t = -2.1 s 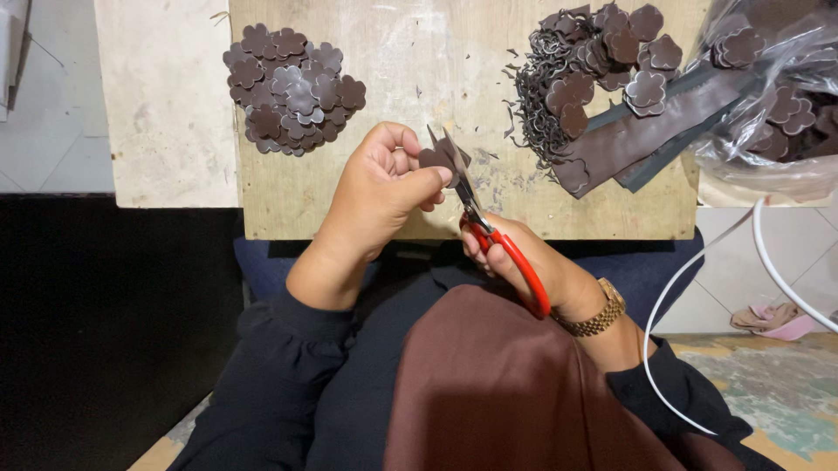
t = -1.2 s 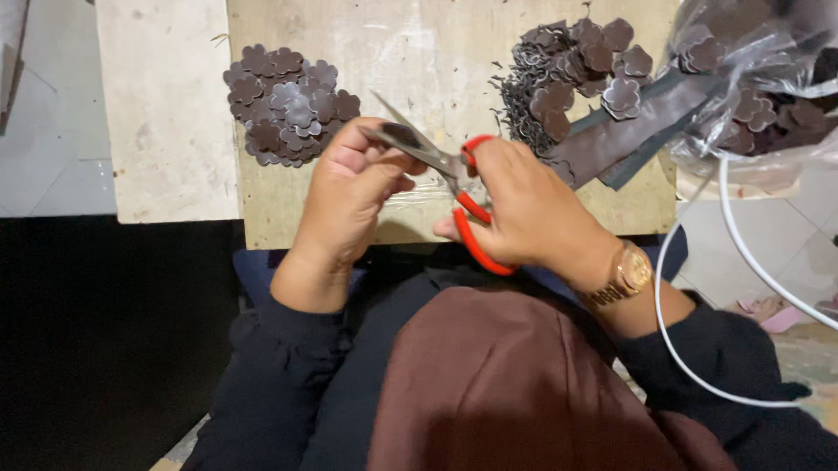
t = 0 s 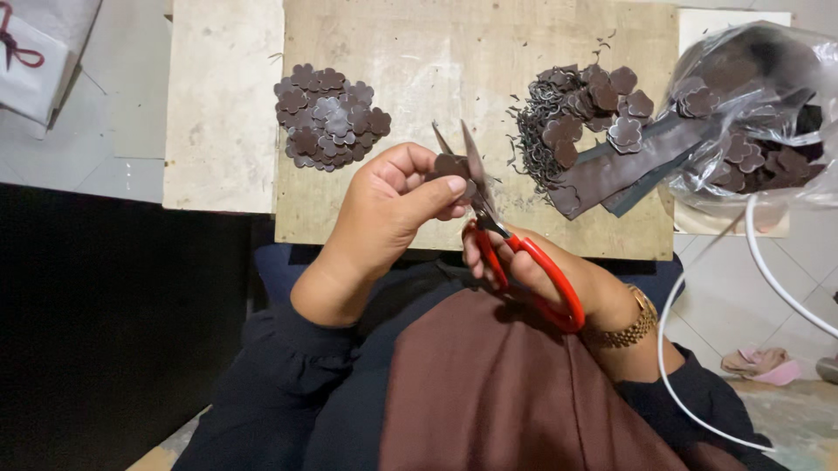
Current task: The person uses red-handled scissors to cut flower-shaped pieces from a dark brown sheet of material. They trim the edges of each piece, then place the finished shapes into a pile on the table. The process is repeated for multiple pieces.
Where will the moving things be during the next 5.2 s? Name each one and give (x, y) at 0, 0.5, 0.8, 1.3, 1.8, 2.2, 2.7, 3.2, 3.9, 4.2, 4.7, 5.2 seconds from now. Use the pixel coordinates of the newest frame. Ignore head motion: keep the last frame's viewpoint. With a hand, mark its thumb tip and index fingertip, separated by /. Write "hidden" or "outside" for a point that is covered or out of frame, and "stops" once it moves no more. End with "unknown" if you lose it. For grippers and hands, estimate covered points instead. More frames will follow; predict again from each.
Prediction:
brown leather flower piece: (452, 173) (457, 180) (461, 182) (461, 184) (466, 176) (471, 168) (464, 170) (455, 172) (448, 173) (442, 172) (438, 167) (440, 154)
left hand: (452, 180)/(448, 175) (457, 184)/(454, 182) (456, 186)/(459, 188) (458, 187)/(457, 193) (465, 180)/(458, 185) (472, 172)/(466, 182) (466, 171)/(455, 180) (454, 168)/(450, 177) (439, 166)/(439, 173) (434, 164)/(437, 171) (430, 159)/(430, 166) (444, 160)/(449, 163)
right hand: (523, 256)/(470, 260) (517, 268)/(463, 256) (510, 270)/(462, 250) (517, 261)/(467, 264) (501, 245)/(469, 245) (493, 237)/(477, 249) (492, 234)/(475, 253) (490, 237)/(474, 257) (485, 237)/(477, 264) (480, 240)/(475, 265) (476, 240)/(472, 267) (483, 232)/(474, 258)

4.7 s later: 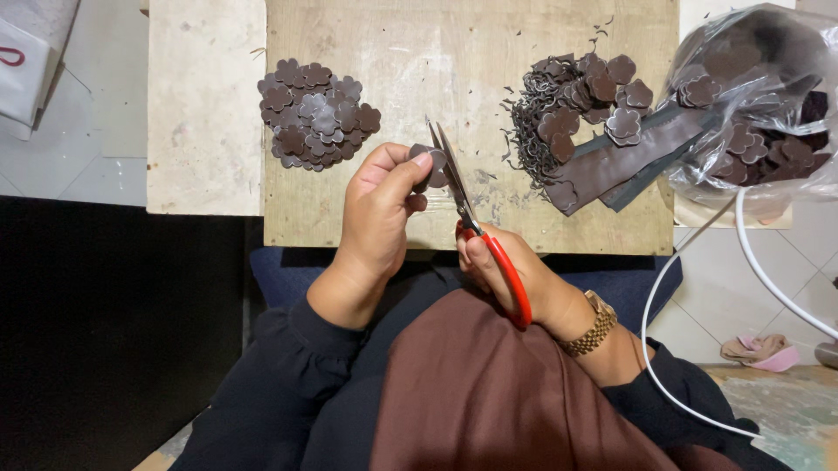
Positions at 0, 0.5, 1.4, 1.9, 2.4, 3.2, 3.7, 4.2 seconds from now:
brown leather flower piece: (429, 165) (431, 152) (428, 149) (423, 148) (424, 158) (421, 155) (425, 162) (432, 165)
left hand: (421, 157)/(421, 165) (436, 158)/(441, 161) (430, 156)/(437, 162) (424, 155)/(431, 162) (429, 165)/(433, 171) (429, 163)/(432, 170) (431, 172)/(437, 179) (439, 174)/(440, 183)

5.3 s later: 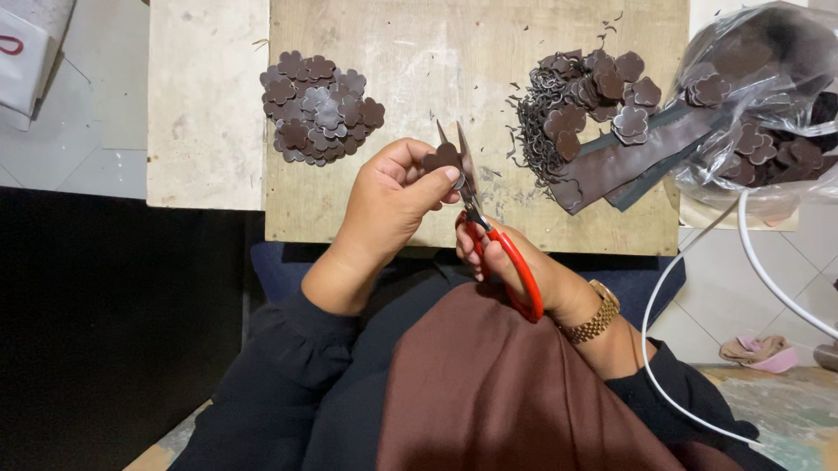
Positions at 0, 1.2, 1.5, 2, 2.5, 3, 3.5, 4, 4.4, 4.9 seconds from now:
red-handled scissors: (475, 217) (481, 217) (480, 218) (480, 218) (485, 213) (488, 209) (480, 210) (472, 217) (472, 217) (501, 197)
brown leather flower piece: (443, 164) (450, 168) (456, 172) (456, 174) (462, 173) (462, 169) (442, 174) (432, 172) (432, 171) (426, 168)
left hand: (450, 171)/(447, 164) (455, 173)/(455, 175) (456, 174)/(453, 172) (455, 172)/(455, 172) (457, 170)/(455, 173) (458, 169)/(453, 172) (441, 163)/(446, 170) (436, 163)/(439, 173) (435, 161)/(438, 172) (422, 162)/(432, 155)
right hand: (489, 242)/(466, 254) (494, 239)/(464, 253) (502, 256)/(455, 253) (495, 241)/(462, 251) (498, 233)/(471, 251) (490, 228)/(474, 247) (487, 230)/(473, 253) (481, 242)/(469, 258) (477, 238)/(471, 258) (484, 213)/(488, 223)

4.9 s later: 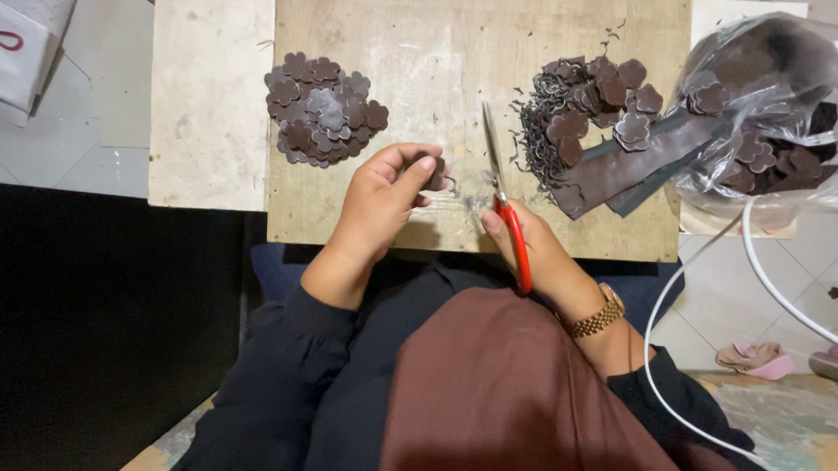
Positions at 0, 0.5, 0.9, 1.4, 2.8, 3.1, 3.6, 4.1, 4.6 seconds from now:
red-handled scissors: (503, 201) (559, 199) (621, 206) (612, 198) (628, 198) (633, 196) (639, 194) (631, 195) (625, 197)
brown leather flower piece: (429, 171) (388, 162) (353, 155) stops
rounded brown leather piece with flower outline: (570, 149) (570, 149) (570, 149) (570, 149) (527, 157) (511, 166) (511, 164) (511, 157) (513, 146)
left hand: (425, 165)/(435, 159) (436, 186)/(384, 113) (501, 232)/(458, 143) (564, 164)/(556, 124) (527, 167)/(531, 152) (510, 177)/(510, 163) (520, 172)/(521, 160) (509, 164)/(509, 145) (502, 160)/(506, 131)
right hand: (486, 217)/(489, 226) (532, 213)/(537, 220) (611, 206)/(587, 219) (595, 197)/(575, 213) (597, 188)/(590, 213) (602, 185)/(590, 211) (608, 177)/(599, 202) (598, 181)/(589, 205) (591, 183)/(583, 205)

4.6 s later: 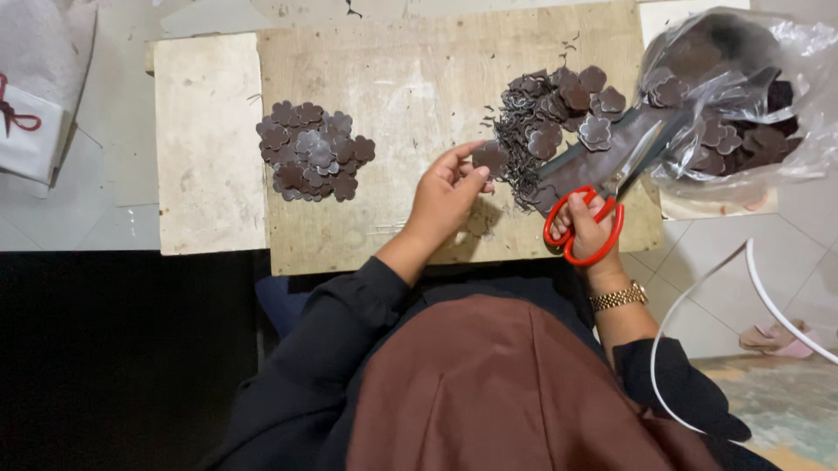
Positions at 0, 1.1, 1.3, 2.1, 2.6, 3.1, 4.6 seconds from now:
red-handled scissors: (606, 192) (526, 205) (517, 203) (506, 234) (501, 225) stops
rounded brown leather piece with flower outline: (490, 160) (470, 159) stops
left hand: (485, 173)/(486, 146) (466, 177)/(467, 166) (459, 174)/(460, 165) (468, 177)/(464, 174) (473, 177)/(466, 174) (473, 170)/(472, 171) (456, 177)/(465, 166)
right hand: (572, 183)/(568, 205) (498, 231)/(527, 222) (500, 239)/(523, 211) (499, 269)/(482, 241) (503, 253)/(475, 238) (502, 241)/(473, 235) (506, 244)/(483, 250)

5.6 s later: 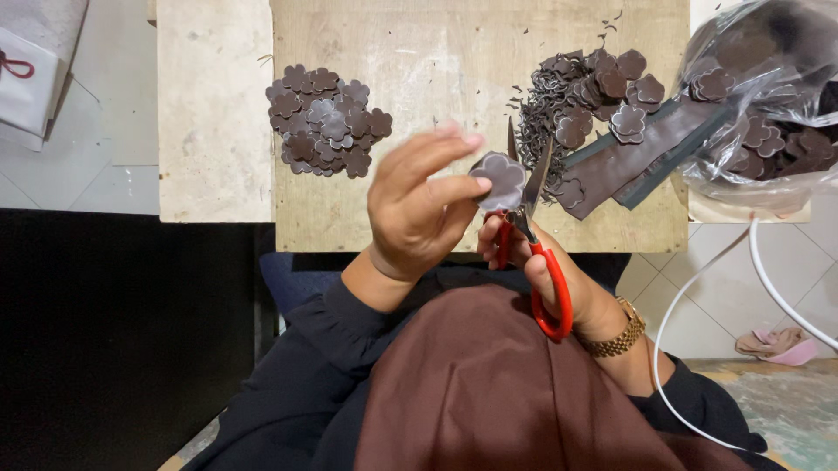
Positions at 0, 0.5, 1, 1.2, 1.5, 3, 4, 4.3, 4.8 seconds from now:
red-handled scissors: (524, 222) (518, 230) (519, 221) (518, 218) (518, 220) (507, 229) (515, 226) stops
rounded brown leather piece with flower outline: (498, 181) (498, 163) (500, 156) (497, 154) (493, 156) (486, 172) (492, 173) (489, 173) (493, 180)
right hand: (536, 263)/(487, 222) (528, 267)/(484, 220) (529, 249)/(485, 224) (527, 244)/(487, 237) (530, 246)/(497, 248) (515, 259)/(482, 243) (529, 257)/(482, 235) (525, 257)/(487, 246) (530, 266)/(479, 237)

